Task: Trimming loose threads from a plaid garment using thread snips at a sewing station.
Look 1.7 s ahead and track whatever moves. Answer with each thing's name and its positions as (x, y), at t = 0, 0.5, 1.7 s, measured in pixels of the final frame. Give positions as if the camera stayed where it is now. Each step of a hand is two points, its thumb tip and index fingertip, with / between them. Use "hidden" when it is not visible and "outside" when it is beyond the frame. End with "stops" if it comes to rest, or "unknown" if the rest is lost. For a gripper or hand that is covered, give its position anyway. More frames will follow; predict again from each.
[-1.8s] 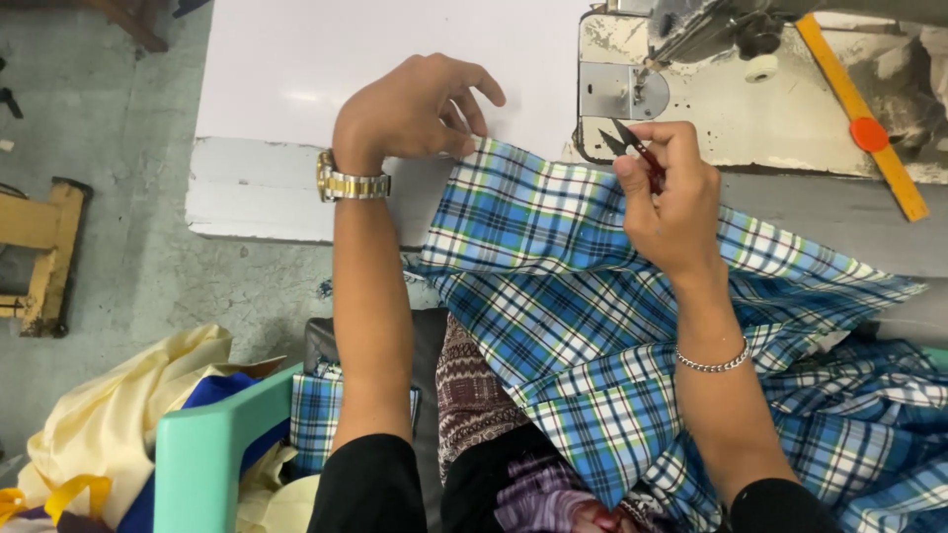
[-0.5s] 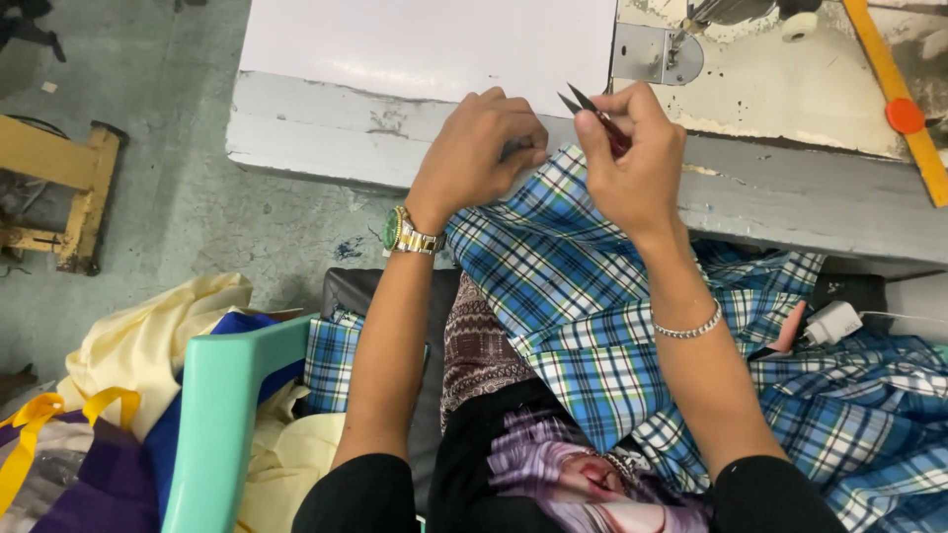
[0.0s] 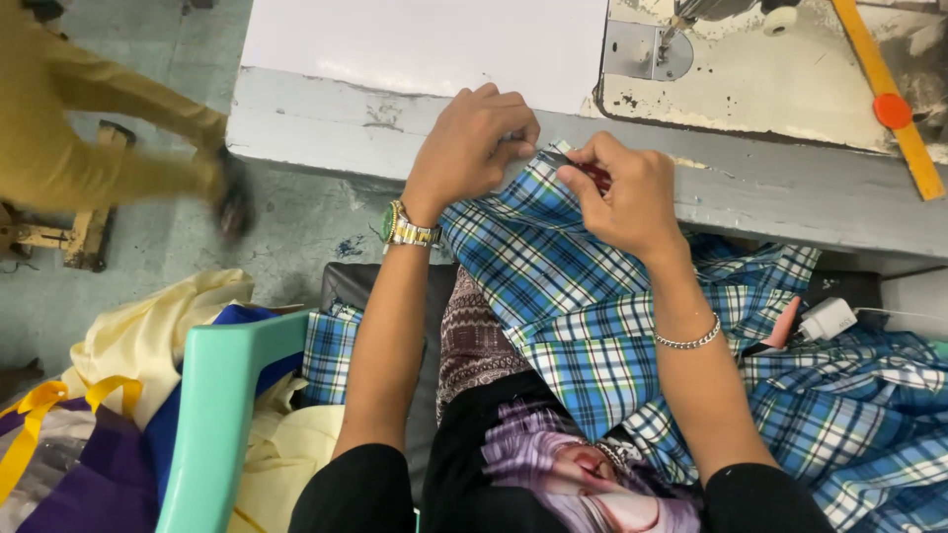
red-handled thread snips: (584, 169) (610, 127) (808, 177)
blue plaid garment: (570, 296) (574, 299) (626, 344)
left hand: (528, 145)/(521, 152) (507, 101)/(510, 82) (514, 206)/(515, 208)
right hand: (561, 169)/(577, 173) (611, 132)/(605, 134) (780, 184)/(830, 147)

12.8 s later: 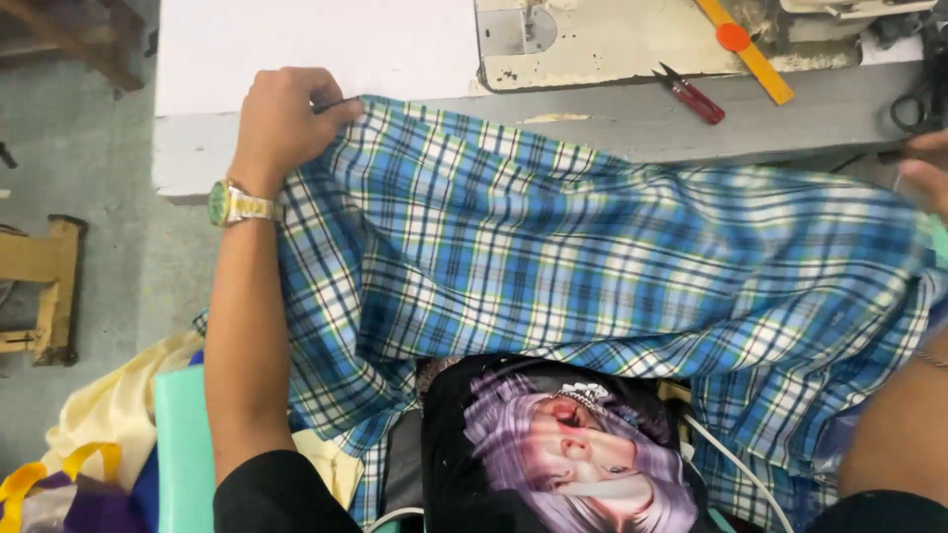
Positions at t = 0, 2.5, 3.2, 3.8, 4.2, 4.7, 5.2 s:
red-handled thread snips: (690, 95) hidden (589, 151) (590, 165) (477, 191) (415, 174) (397, 181)
blue plaid garment: (578, 259) (536, 236) (498, 203) (384, 217) (384, 217) (384, 217) (346, 261)
left hand: (361, 107)/(337, 113) (453, 118)/(442, 115) (447, 164)/(474, 149) (457, 117)/(453, 123) (418, 88)/(442, 89) (389, 72)/(407, 74) (312, 144)/(312, 108)
right hand: (886, 161)/(897, 143) (874, 294)/(893, 198) (601, 127)/(580, 118) (588, 135)/(572, 132) (442, 170)/(444, 173) (382, 154)/(395, 155) (354, 178)/(371, 187)

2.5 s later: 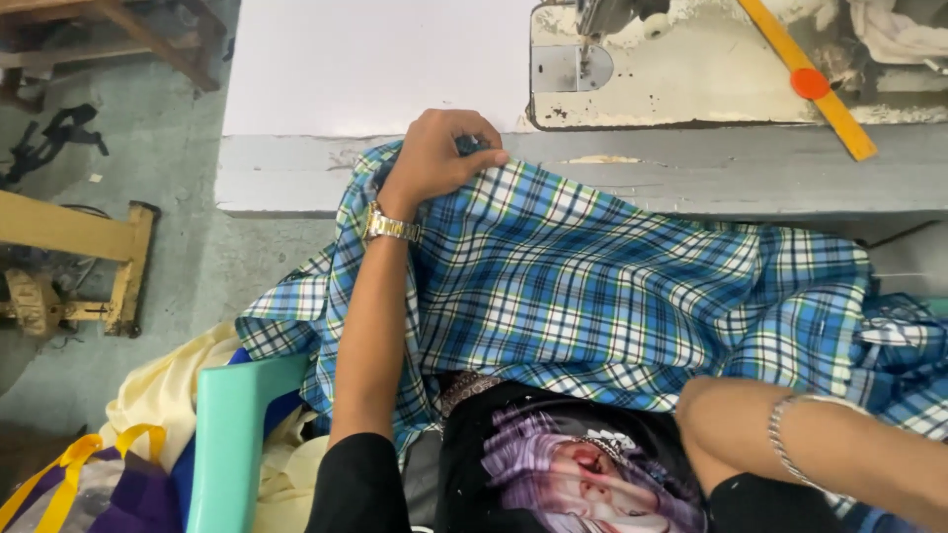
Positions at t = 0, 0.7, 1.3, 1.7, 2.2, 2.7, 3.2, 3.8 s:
red-handled thread snips: hidden (651, 190) (650, 203) (529, 222) (468, 200) (450, 206) (455, 191) (462, 191)
blue plaid garment: (592, 296) (557, 263) (440, 267) (440, 267) (440, 267) (407, 305) (413, 315) (409, 318)
left hand: (514, 156)/(503, 152) (504, 205)/(531, 188) (519, 157)/(513, 161) (483, 131)/(506, 131) (457, 115)/(473, 117) (375, 176)/(379, 142) (350, 257)/(318, 239) (291, 192)/(298, 217)
right hand: outside (670, 179)/(647, 165) (654, 184)/(637, 179) (499, 210)/(500, 212) (441, 191)/(453, 190) (412, 213)/(427, 219) (422, 208)/(428, 214) (430, 209)/(435, 219)

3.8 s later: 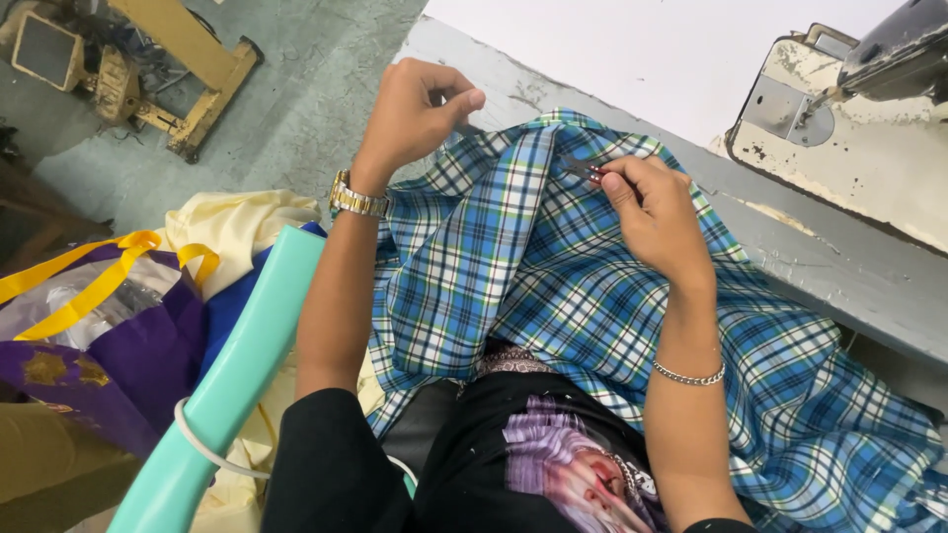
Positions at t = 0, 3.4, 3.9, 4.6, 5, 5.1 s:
red-handled thread snips: (597, 173) (818, 314) (725, 297) (759, 404) (793, 423) (797, 438)
blue plaid garment: (555, 266) (598, 292) (622, 310) (648, 353) (651, 367) (648, 366)
left hand: (488, 91)/(475, 119) outside/(348, 1) (580, 186)/(580, 198) (566, 372)/(647, 368) (577, 416)/(638, 419) (593, 433)/(634, 422)
right hand: (605, 174)/(594, 186) (774, 300)/(783, 326) (703, 289)/(722, 295) (735, 392)/(758, 409) (734, 417)/(785, 432) (729, 421)/(783, 437)

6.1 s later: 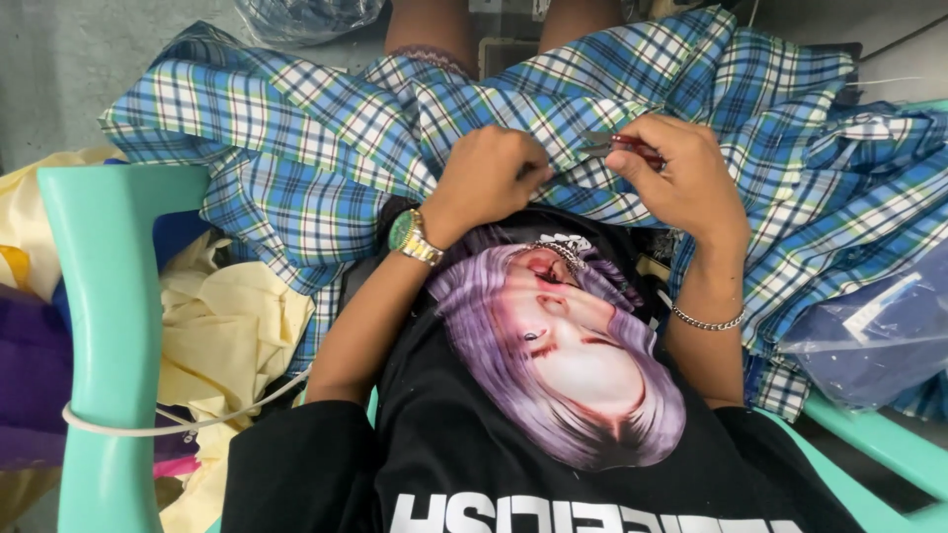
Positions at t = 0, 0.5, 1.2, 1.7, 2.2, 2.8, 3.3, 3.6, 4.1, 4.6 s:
red-handled thread snips: (622, 145) (573, 173) (537, 190) (522, 198) (507, 202) (669, 145) (721, 103) (694, 112) (669, 129) (729, 111)
blue plaid garment: (555, 118) (538, 114) (549, 118) (550, 118) (540, 115) (497, 137) (537, 130) (524, 129) (476, 119) (506, 134)
left hand: (544, 179)/(537, 177) (526, 141)/(526, 155) (527, 139)/(532, 154) (534, 140)/(523, 166) (510, 136)/(505, 164) (165, 147)/(98, 141) (459, 227)/(457, 160) (379, 192)/(373, 187) (208, 190)/(234, 138) (401, 196)/(436, 185)
right hand: (600, 156)/(620, 157) (550, 178)/(566, 181) (517, 201)/(539, 201) (501, 211)/(523, 207) (495, 214)/(521, 211) (630, 155)/(648, 150) (665, 114)/(712, 109) (632, 140)/(685, 122) (608, 134)/(649, 141) (673, 124)/(706, 141)

